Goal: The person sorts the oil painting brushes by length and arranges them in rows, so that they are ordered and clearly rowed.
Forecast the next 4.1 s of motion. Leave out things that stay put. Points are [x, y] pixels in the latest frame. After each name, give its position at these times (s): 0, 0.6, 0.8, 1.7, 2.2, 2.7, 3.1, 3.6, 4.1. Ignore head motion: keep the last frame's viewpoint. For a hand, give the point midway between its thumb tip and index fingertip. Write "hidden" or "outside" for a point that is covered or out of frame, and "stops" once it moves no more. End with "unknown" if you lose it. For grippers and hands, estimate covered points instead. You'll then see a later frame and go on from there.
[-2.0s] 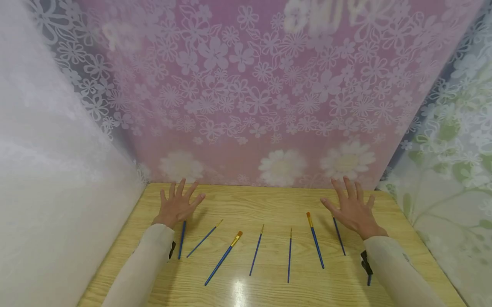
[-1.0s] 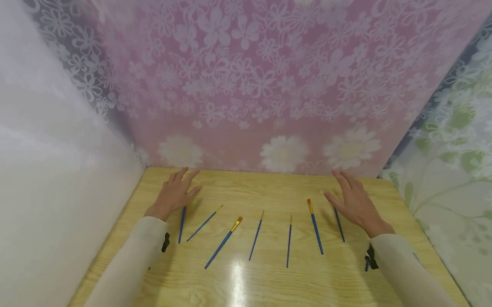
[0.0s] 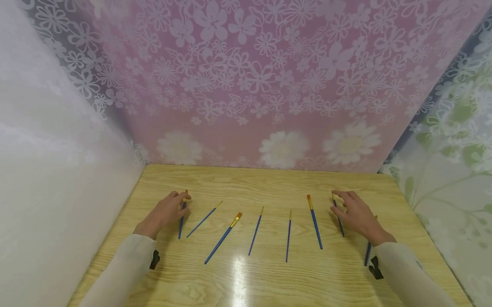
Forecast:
thin blue paintbrush: [338, 215] [337, 214] [337, 214] [337, 209] [338, 211] [339, 210] [334, 205] [317, 199] [301, 196]
right hand: [335, 199] [336, 209] [336, 209] [337, 203] [339, 207] [339, 207] [334, 199] [318, 193] [301, 191]

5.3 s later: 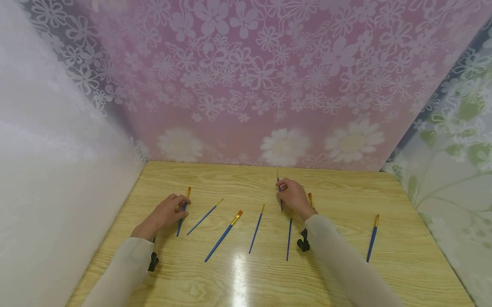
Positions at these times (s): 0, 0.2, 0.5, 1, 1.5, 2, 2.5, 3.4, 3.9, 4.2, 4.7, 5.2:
wide flat blue paintbrush: [314, 213] [314, 213] [314, 213] [314, 213] [314, 213] [314, 213] [314, 213] [319, 220] [320, 220] [322, 218] [326, 215] [314, 221]
right hand: [281, 189] [282, 189] [281, 190] [281, 191] [288, 190] [310, 191] [321, 201] [317, 211] [319, 211] [320, 212] [324, 207] [316, 208]

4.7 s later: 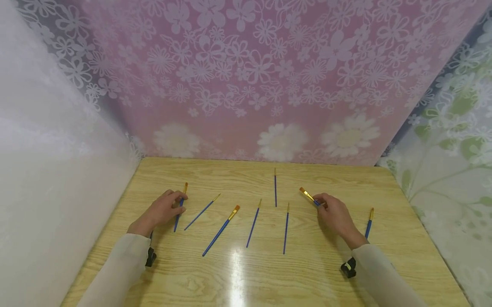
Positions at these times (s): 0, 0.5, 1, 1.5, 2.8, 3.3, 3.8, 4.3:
wide flat blue paintbrush: [323, 209] [311, 215] [294, 226] [279, 237] [268, 241] stops
thin blue paintbrush: [286, 228] [286, 228] [286, 228] [286, 228] [286, 228] [286, 228] [287, 228] [296, 226]
right hand: [321, 202] [312, 203] [296, 216] [280, 226] [272, 229] [285, 220] [287, 223] [297, 221]

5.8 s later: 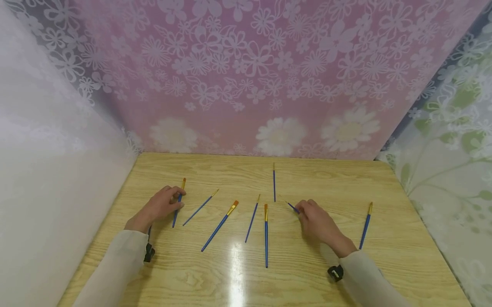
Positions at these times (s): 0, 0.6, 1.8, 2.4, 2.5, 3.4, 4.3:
thin blue paintbrush: [303, 215] [292, 200] [274, 180] [268, 179] stops
right hand: [302, 212] [295, 195] [278, 181] [270, 179] [270, 179] [271, 187] [268, 183]

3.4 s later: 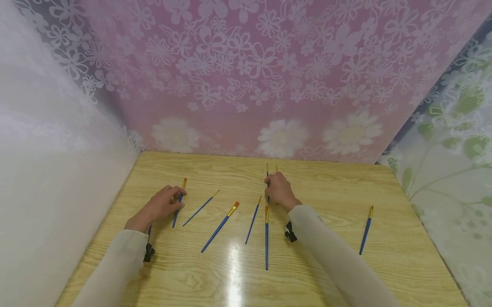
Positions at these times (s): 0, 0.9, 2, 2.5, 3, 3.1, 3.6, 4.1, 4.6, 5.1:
thick blue paintbrush: [179, 203] [179, 203] [180, 202] [179, 202] [180, 203] [180, 203] [186, 201] [214, 204] [243, 216] [267, 226]
left hand: [191, 199] [191, 199] [191, 199] [192, 199] [191, 202] [192, 203] [198, 198] [224, 201] [251, 211] [274, 221]
right hand: [273, 189] [270, 184] [319, 205] [352, 215] [367, 219] [367, 220] stops

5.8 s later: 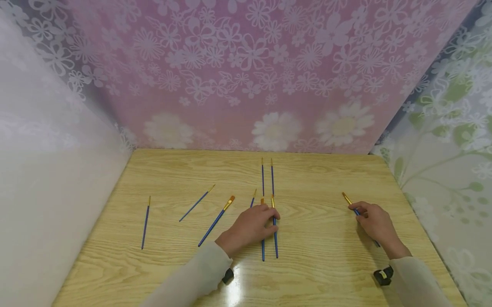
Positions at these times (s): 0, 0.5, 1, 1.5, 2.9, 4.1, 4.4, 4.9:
thin blue paintbrush: [250, 211] [250, 211] [250, 211] [248, 213] [244, 209] [247, 182] [252, 181] [255, 178]
left hand: [283, 224] [282, 225] [263, 205] [258, 204] [248, 207] [255, 179] [259, 176] [263, 174]

